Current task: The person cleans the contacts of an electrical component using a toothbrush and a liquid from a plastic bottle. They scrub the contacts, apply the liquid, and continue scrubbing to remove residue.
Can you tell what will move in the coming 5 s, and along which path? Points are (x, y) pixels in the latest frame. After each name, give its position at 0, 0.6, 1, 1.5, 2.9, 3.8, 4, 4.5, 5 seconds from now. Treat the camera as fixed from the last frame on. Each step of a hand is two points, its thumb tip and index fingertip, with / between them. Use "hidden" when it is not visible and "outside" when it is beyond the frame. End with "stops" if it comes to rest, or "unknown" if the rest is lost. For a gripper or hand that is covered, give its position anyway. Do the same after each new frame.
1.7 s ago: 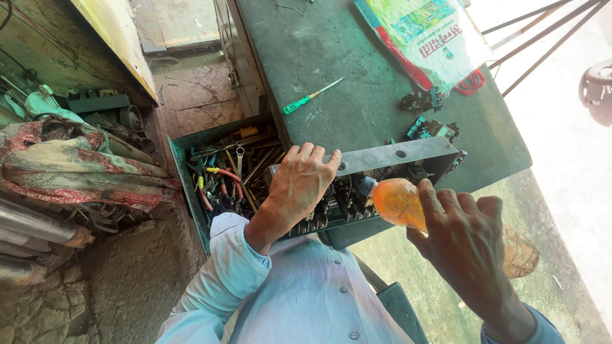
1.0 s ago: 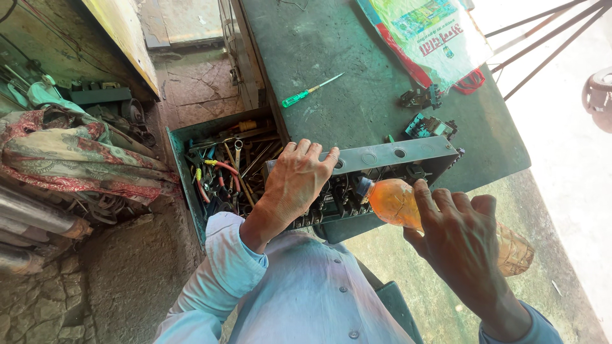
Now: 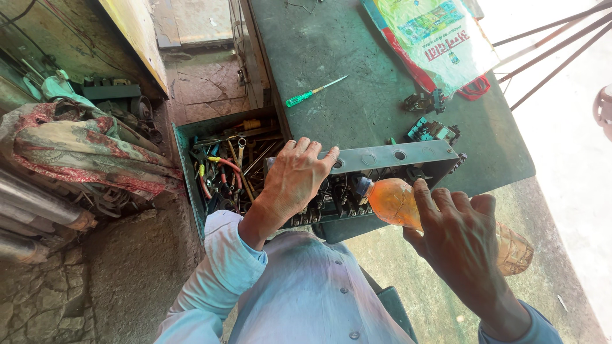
plastic bottle of orange liquid: (447, 223) (420, 227) (412, 227) (411, 230) (403, 231) (377, 215) (378, 215) (386, 220) (406, 213)
grey metal box with electrical contactors: (361, 183) (357, 179) (350, 174) (348, 171) stops
left hand: (318, 167)/(336, 146) (309, 154)/(333, 141) (310, 150)/(328, 133) (310, 146)/(323, 131) (313, 144)/(321, 132) (310, 150)/(326, 135) stops
right hand: (406, 234)/(417, 185) (385, 242)/(389, 191) (377, 238)/(381, 188) (373, 243)/(380, 187) (366, 246)/(372, 190) (344, 234)/(344, 175) (346, 234)/(346, 177) (353, 237)/(358, 180) (368, 226)/(381, 172)

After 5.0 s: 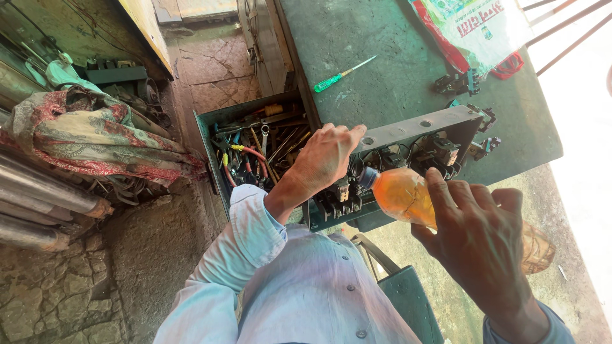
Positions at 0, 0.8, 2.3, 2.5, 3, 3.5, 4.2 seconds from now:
plastic bottle of orange liquid: (459, 217) (455, 212) (452, 203) (453, 202) (452, 207) (462, 224) (462, 242)
left hand: (347, 148)/(361, 131) (329, 171)/(358, 136) (324, 170)/(363, 125) (324, 171)/(362, 126) (325, 171)/(362, 125) (328, 170)/(363, 125) (325, 161)/(353, 125)
right hand: (414, 229)/(431, 174) (410, 224)/(421, 167) (407, 216)/(420, 161) (407, 213)/(421, 158) (408, 219)/(421, 165) (416, 234)/(430, 180) (416, 250)/(426, 196)

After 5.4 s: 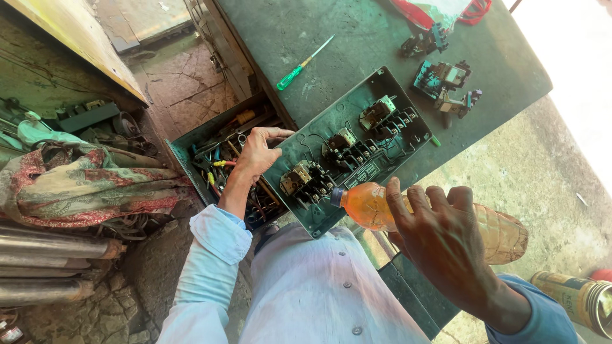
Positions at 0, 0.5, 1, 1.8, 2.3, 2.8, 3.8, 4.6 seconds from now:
plastic bottle of orange liquid: (432, 219) (454, 204) (470, 194) (476, 177) (493, 166) (493, 166) (485, 151) (499, 143)
right hand: (393, 235)/(391, 178) (410, 216)/(423, 167) (423, 201)/(440, 155) (432, 185)/(447, 141) (447, 172)/(465, 132) (449, 171)/(467, 133) (442, 159)/(460, 123) (455, 151)/(469, 117)

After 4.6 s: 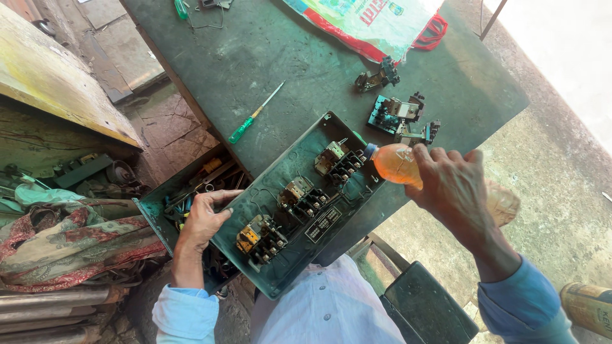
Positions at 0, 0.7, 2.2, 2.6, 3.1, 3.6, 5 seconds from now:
plastic bottle of orange liquid: (445, 182) (516, 155) (468, 92) (470, 98) stops
grey metal box with electrical contactors: (300, 204) (304, 191) (317, 216) (315, 217) (319, 222) (318, 226) (320, 234)
green toothbrush: (400, 178) (400, 178) (400, 178) (400, 178) (396, 169) (451, 216) (414, 213)
left hand: (234, 212)/(244, 191) (231, 203)/(248, 174) (276, 231)/(291, 190) (276, 232)/(291, 191) (324, 222)/(326, 182) (346, 200)/(348, 169) (354, 200)/(362, 168)
right hand: (408, 187)/(417, 151) (483, 149)/(525, 125) (441, 103)/(466, 76) (463, 121)/(491, 106) (402, 185)/(405, 181) (470, 228)/(452, 220) (427, 236)/(405, 211)

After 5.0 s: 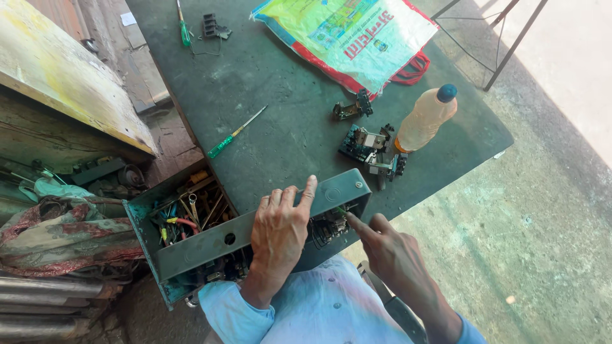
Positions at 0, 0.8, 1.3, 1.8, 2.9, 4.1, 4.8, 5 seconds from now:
green toothbrush: (358, 225) (372, 229) (375, 215) (365, 219) (366, 236) (389, 223) (374, 211) (368, 215)
right hand: (375, 250)/(356, 223) (384, 240)/(366, 220) (386, 234)/(366, 211) (384, 233)/(360, 213) (386, 256)/(364, 225) (409, 244)/(387, 222) (388, 235)/(365, 207) (388, 235)/(368, 208)

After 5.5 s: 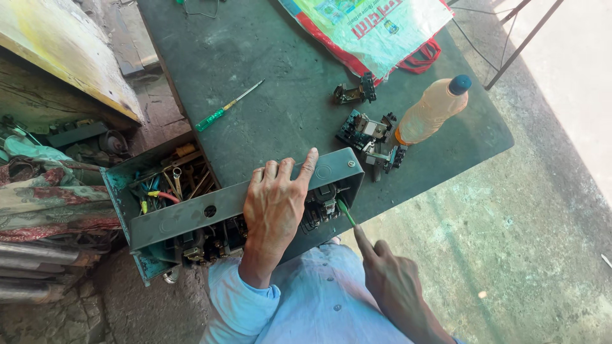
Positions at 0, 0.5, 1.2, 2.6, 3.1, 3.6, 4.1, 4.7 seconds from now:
green toothbrush: (355, 226) (344, 214) (350, 220) (342, 223) (345, 238) (343, 220) (347, 237) (343, 226)
right hand: (365, 252)/(354, 220) (359, 248)/(353, 213) (358, 250)/(351, 215) (350, 250)/(344, 221) (347, 255)/(343, 228) (349, 253)/(345, 224) (349, 261)/(346, 229) (352, 256)/(346, 224)

